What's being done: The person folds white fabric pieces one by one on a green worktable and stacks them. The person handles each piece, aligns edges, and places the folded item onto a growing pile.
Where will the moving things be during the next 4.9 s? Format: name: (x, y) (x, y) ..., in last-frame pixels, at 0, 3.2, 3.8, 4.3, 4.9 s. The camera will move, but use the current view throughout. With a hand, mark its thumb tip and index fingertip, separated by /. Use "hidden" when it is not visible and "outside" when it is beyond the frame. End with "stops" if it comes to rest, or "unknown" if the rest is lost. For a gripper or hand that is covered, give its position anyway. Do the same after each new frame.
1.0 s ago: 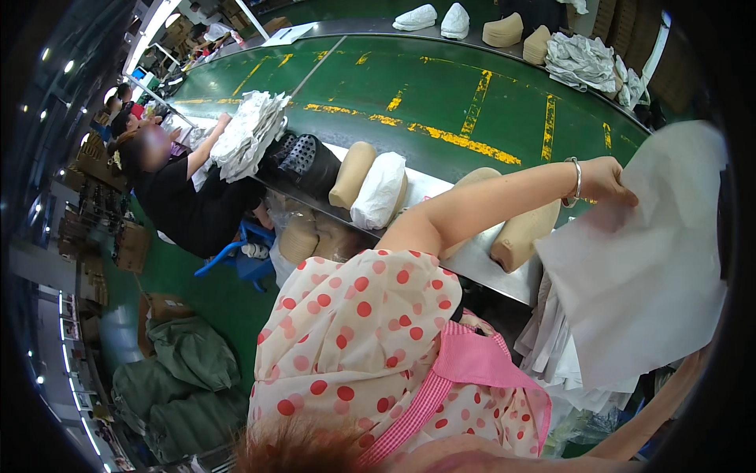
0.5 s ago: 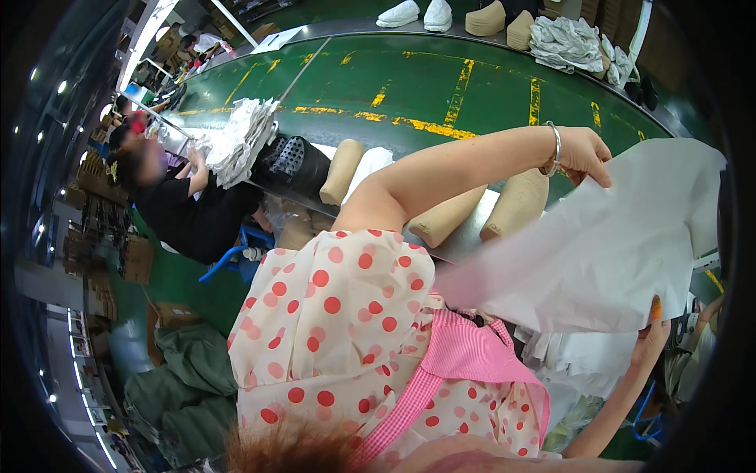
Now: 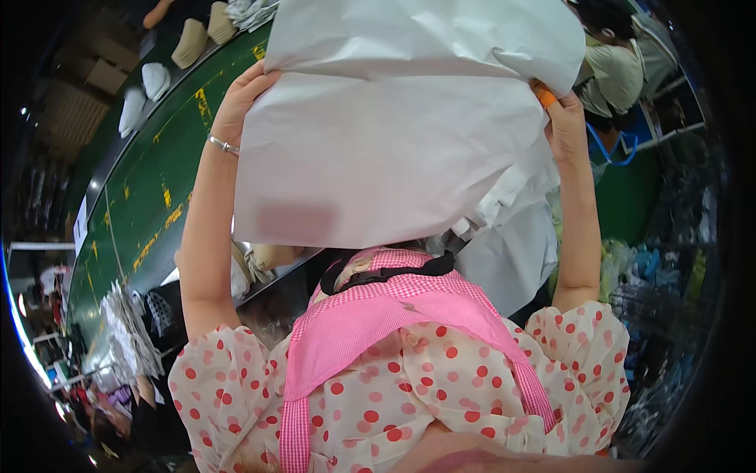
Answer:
white fabric sheet: (402, 101) (529, 92) (454, 123) (468, 132) (453, 131)
right hand: (540, 91)/(536, 76) (579, 186)/(587, 162) (460, 225)/(452, 204) (491, 239)/(491, 217) (482, 209)/(484, 215)

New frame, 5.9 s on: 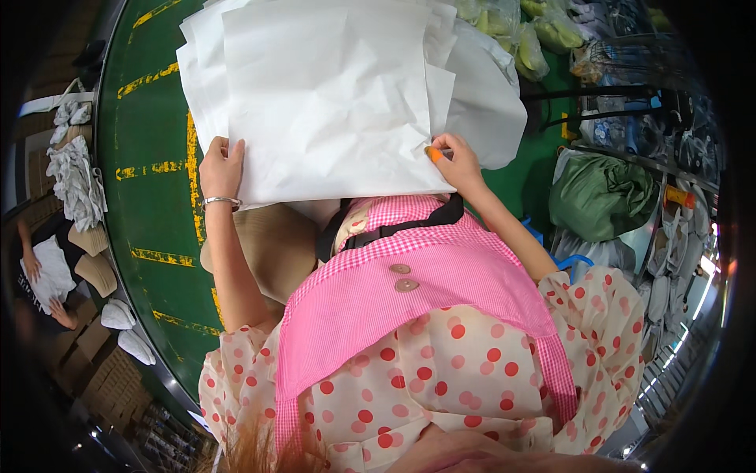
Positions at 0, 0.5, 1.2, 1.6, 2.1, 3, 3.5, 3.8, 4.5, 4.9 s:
white fabric sheet: (328, 106) (352, 97) (372, 108) (351, 89) (280, 36) (262, 53) (308, 64) (304, 75) (303, 81) (313, 60)
left hand: (239, 141)/(229, 149) (275, 68)/(267, 48) (367, 6)/(367, 3) (178, 117)/(228, 76) outside unknown
right hand: (432, 147)/(437, 143) (442, 84)/(445, 80) (439, 69)/(438, 68) outside outside outside outside (393, 3)/(392, 4) outside (432, 21)/(429, 20)

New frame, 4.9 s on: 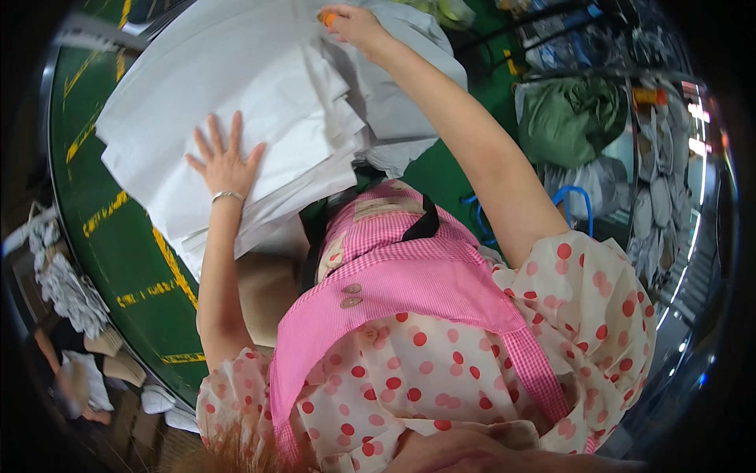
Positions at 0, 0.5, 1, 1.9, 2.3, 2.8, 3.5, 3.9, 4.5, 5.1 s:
bundle of white fabric sheets: (402, 89) (402, 89) (385, 72) (380, 75) (380, 80) (385, 71) (385, 71) (387, 66) (388, 71) (410, 74)
left hand: (262, 144)/(240, 113) (223, 156)/(209, 124) (354, 104)/(353, 86) (355, 102)/(330, 92) (331, 88)/(333, 93) (328, 71)/(319, 70) (341, 67)/(319, 71) (348, 63)/(321, 59) (351, 91)/(336, 85) (392, 97)/(379, 101)
right hand: (325, 19)/(322, 18) (444, 104)/(439, 105) (437, 80)/(443, 66) (409, 73)/(409, 55) (409, 73)/(404, 63) (352, 31)/(347, 29) (362, 33)/(353, 37) (393, 39)/(382, 40) (394, 43)/(387, 40) (468, 80)/(465, 83)

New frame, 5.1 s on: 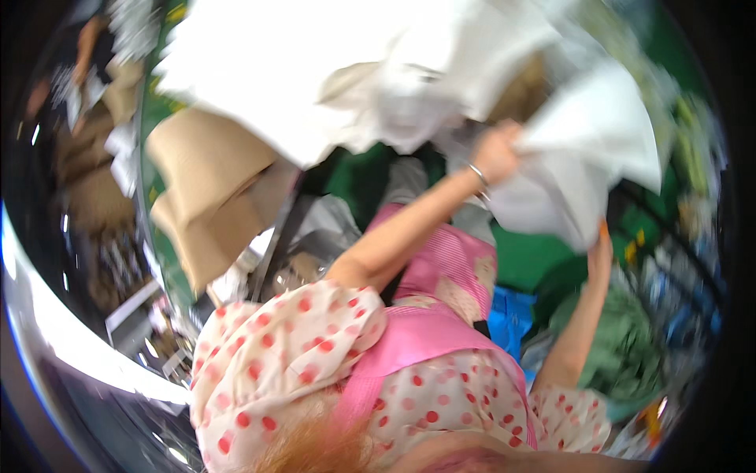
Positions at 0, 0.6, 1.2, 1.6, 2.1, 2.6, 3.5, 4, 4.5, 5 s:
bundle of white fabric sheets: (573, 154) (492, 331) (220, 367) (244, 301) (602, 221) (577, 240) (553, 90) (548, 81) (557, 87) (557, 87)
left hand: (539, 154)/(523, 140) (381, 229)/(399, 199) (308, 302)/(325, 277) (353, 261)/(358, 248) (416, 269)/(427, 252) (451, 230)/(461, 227) (459, 92)/(453, 91) (447, 93)/(445, 95) (458, 126)/(451, 124) (489, 134)/(487, 128)
right hand: (603, 221)/(597, 219) (632, 395)/(632, 334) outside/(378, 429) (225, 368)/(255, 122) unknown

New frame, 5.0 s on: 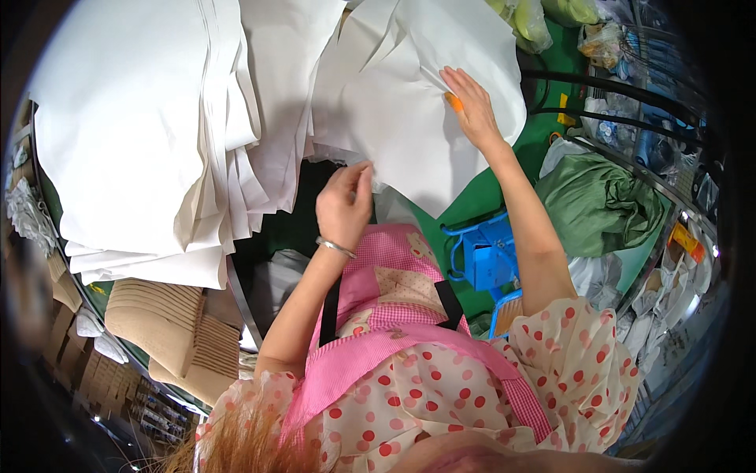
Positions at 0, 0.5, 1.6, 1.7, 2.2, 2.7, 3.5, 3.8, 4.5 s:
white fabric sheet: (413, 101) (426, 98) (484, 233) (478, 290) (417, 211) (643, 337) (656, 426) hidden hidden
left hand: (369, 172)/(365, 162) (372, 47)/(366, 52) (346, 240)/(322, 253) (332, 279)/(323, 272) (258, 341)/(266, 289) (137, 156)/(179, 106) unknown
right hand: (452, 94)/(446, 73) (458, 96)/(451, 75) (508, 293)/(523, 258) (560, 198)/(564, 170) (504, 131)/(494, 137) (707, 248)/(718, 209) (682, 260)/(692, 233) (670, 297)/(680, 263) (665, 306)/(689, 288)

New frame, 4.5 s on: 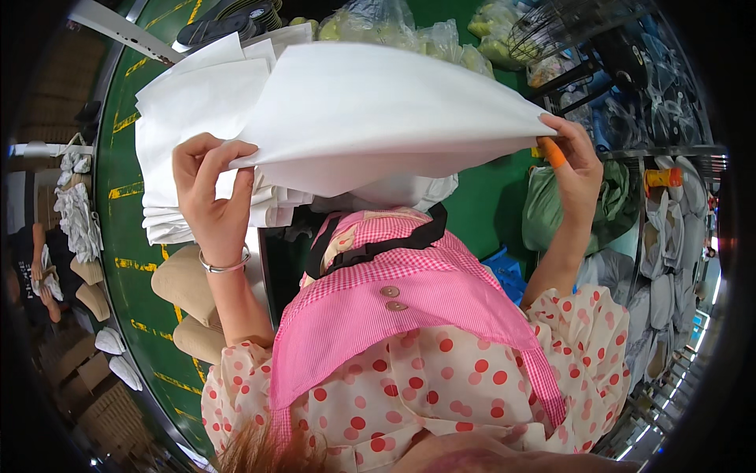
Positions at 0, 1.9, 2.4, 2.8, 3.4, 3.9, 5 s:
white fabric sheet: (384, 112) outside (162, 106) (212, 98) (266, 59) stops
right hand: (547, 146)/(551, 120) outside (337, 160)/(319, 154) (347, 166)/(334, 158) (417, 149)/(416, 140) (435, 133)/(444, 120) (473, 184)/(470, 166)

